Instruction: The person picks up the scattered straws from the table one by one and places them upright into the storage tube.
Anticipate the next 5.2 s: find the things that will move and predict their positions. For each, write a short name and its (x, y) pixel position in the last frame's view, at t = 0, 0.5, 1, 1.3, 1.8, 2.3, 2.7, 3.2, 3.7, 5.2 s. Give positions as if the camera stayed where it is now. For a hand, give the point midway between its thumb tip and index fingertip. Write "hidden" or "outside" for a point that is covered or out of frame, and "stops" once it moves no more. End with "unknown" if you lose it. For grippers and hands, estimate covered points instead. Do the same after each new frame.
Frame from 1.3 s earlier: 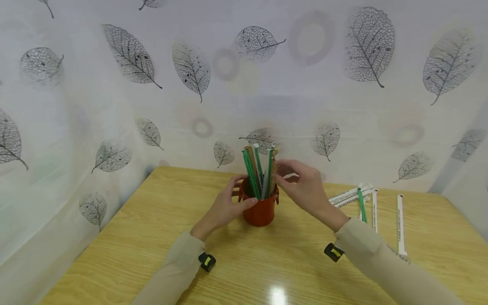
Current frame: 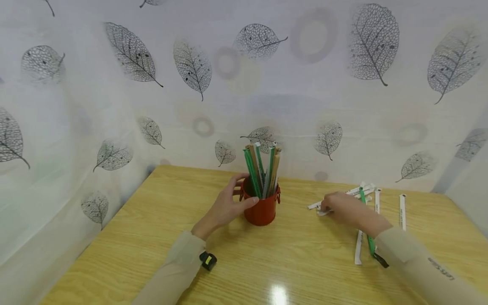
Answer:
white wrapped straw: (343, 203) (329, 204) (322, 180) (324, 179) (317, 168) (292, 156) (278, 169) (273, 181) (264, 186) (264, 186)
white wrapped straw: (332, 204) (332, 204) (332, 204) (332, 204) (332, 204) (332, 204) (332, 204) (332, 204) (332, 204) (336, 184)
right hand: (324, 216) (307, 211) (321, 170) (329, 156) (322, 142) (300, 126) (283, 148) (277, 172) (288, 170) (320, 186)

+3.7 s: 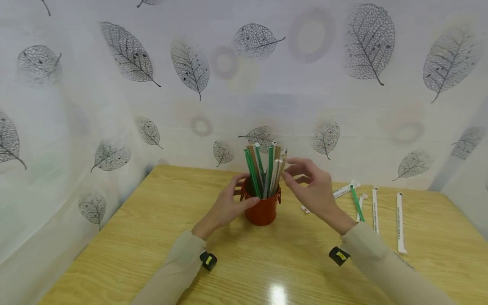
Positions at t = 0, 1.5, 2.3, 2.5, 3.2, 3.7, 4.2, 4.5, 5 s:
white wrapped straw: (339, 194) (333, 183) (343, 174) (336, 179) (314, 164) (284, 164) (273, 178) (270, 183) (270, 177)
right hand: (286, 170) (318, 185) (351, 159) (349, 152) (325, 134) (296, 137) (274, 169) (272, 177) (292, 165)

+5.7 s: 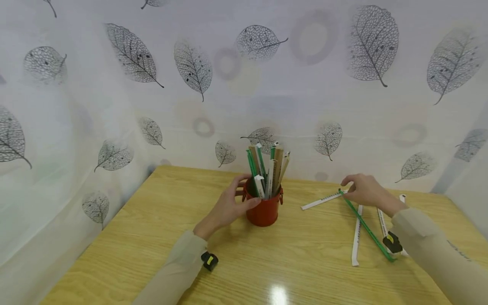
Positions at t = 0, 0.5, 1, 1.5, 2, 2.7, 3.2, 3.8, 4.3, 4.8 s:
green wrapped straw: (365, 225) (366, 226) (360, 218) (349, 191) (321, 161) (288, 163) (276, 177) (274, 181) (277, 178) (277, 178)
right hand: (343, 192) (342, 196) (345, 183) (346, 154) (335, 129) (296, 141) (279, 165) (280, 172) (351, 165) (380, 192)

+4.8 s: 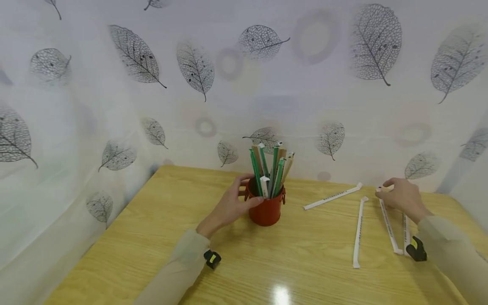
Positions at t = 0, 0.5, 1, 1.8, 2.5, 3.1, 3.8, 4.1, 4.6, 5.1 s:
white wrapped straw: (387, 221) (388, 213) (388, 204) (359, 178) (309, 159) (283, 165) (273, 181) (273, 181) (267, 175) (267, 175)

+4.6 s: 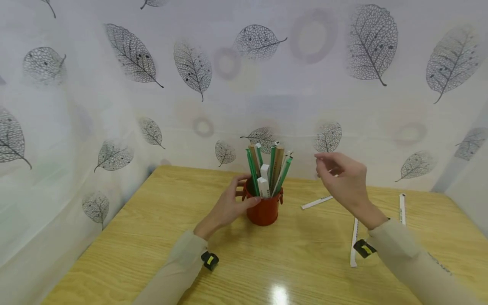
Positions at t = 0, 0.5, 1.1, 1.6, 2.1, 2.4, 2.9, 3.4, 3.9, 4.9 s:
white wrapped straw: (355, 233) (355, 232) (357, 234) (359, 215) (358, 198) (352, 189) (327, 168) (301, 155) (286, 163) (273, 181)
right hand: (318, 161) (360, 194) (361, 199) (362, 180) (365, 163) (361, 158) (336, 140) (315, 124) (294, 135) (272, 170)

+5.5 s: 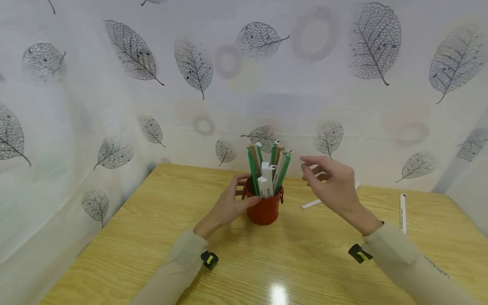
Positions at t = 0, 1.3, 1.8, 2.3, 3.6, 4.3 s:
white wrapped straw: (403, 218) (392, 224) (374, 201) (354, 179) (290, 146) (277, 164)
right hand: (303, 165) (404, 198) (387, 178) (377, 151) (298, 116) (282, 146)

